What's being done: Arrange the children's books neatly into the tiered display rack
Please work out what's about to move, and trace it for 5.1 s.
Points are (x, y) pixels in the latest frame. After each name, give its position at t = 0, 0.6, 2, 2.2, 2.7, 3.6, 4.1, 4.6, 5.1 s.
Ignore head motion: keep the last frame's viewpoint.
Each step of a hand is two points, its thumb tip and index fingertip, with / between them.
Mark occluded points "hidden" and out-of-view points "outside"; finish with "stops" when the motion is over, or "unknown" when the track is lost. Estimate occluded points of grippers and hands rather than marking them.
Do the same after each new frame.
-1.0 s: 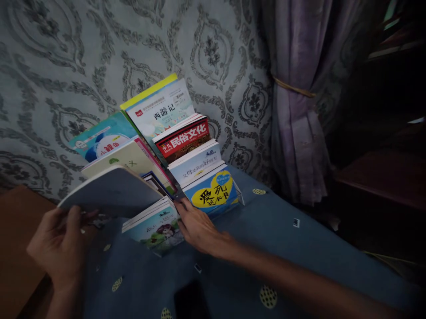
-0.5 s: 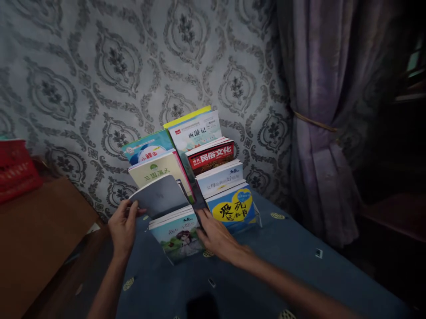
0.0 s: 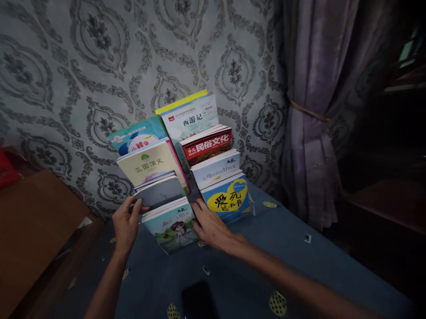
left hand: (143, 199)/(140, 205) (145, 203)/(139, 214) (149, 204)/(138, 216) (148, 204)/(138, 215) (146, 206)/(141, 216) (142, 207)/(141, 214) (140, 201)/(139, 201) (141, 199)/(140, 205) (142, 199)/(141, 197)
right hand: (195, 221)/(188, 209) (191, 220)/(187, 209) (209, 261)/(195, 244) (210, 260)/(194, 243) (196, 228)/(185, 212) (181, 198)/(177, 182) (176, 190)/(172, 187) (177, 186)/(177, 183) (178, 186)/(176, 180)

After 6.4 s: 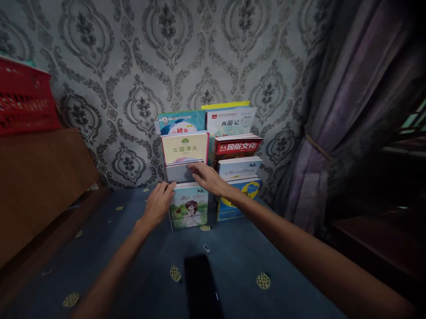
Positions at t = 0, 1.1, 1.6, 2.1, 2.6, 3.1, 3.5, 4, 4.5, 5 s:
left hand: (173, 191)/(176, 183) (171, 196)/(173, 181) (173, 195)/(175, 179) (174, 195)/(174, 180) (169, 186)/(175, 183) (169, 183)/(172, 184) (167, 177)/(167, 173) (168, 177)/(166, 176) (170, 179)/(168, 183) (170, 180)/(167, 182)
right hand: (194, 174)/(187, 169) (195, 191)/(185, 173) (195, 193)/(187, 175) (194, 193)/(188, 178) (195, 194)/(189, 182) (195, 196)/(189, 186) (196, 196)/(189, 186) (198, 196)/(193, 187) (204, 197)/(199, 188) (204, 197)/(200, 187)

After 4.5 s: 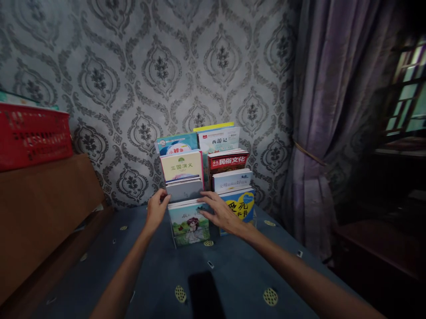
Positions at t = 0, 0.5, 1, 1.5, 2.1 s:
left hand: (170, 195)/(168, 199) (170, 196)/(167, 198) (170, 199)/(167, 199) (167, 205)/(165, 204) (161, 224)/(163, 220)
right hand: (201, 210)/(196, 202) (201, 211)/(197, 201) (204, 209)/(198, 202) (211, 214)/(203, 204) (216, 238)/(210, 227)

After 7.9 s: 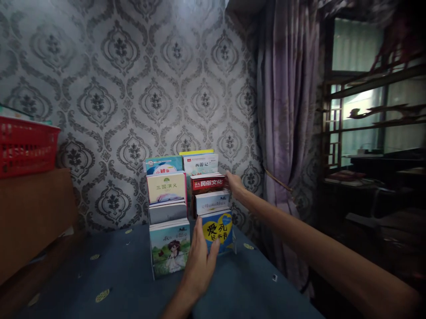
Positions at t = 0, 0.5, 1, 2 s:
left hand: (215, 238)/(200, 217) (193, 265)/(184, 244) (181, 276)/(178, 257) (161, 272)/(165, 269)

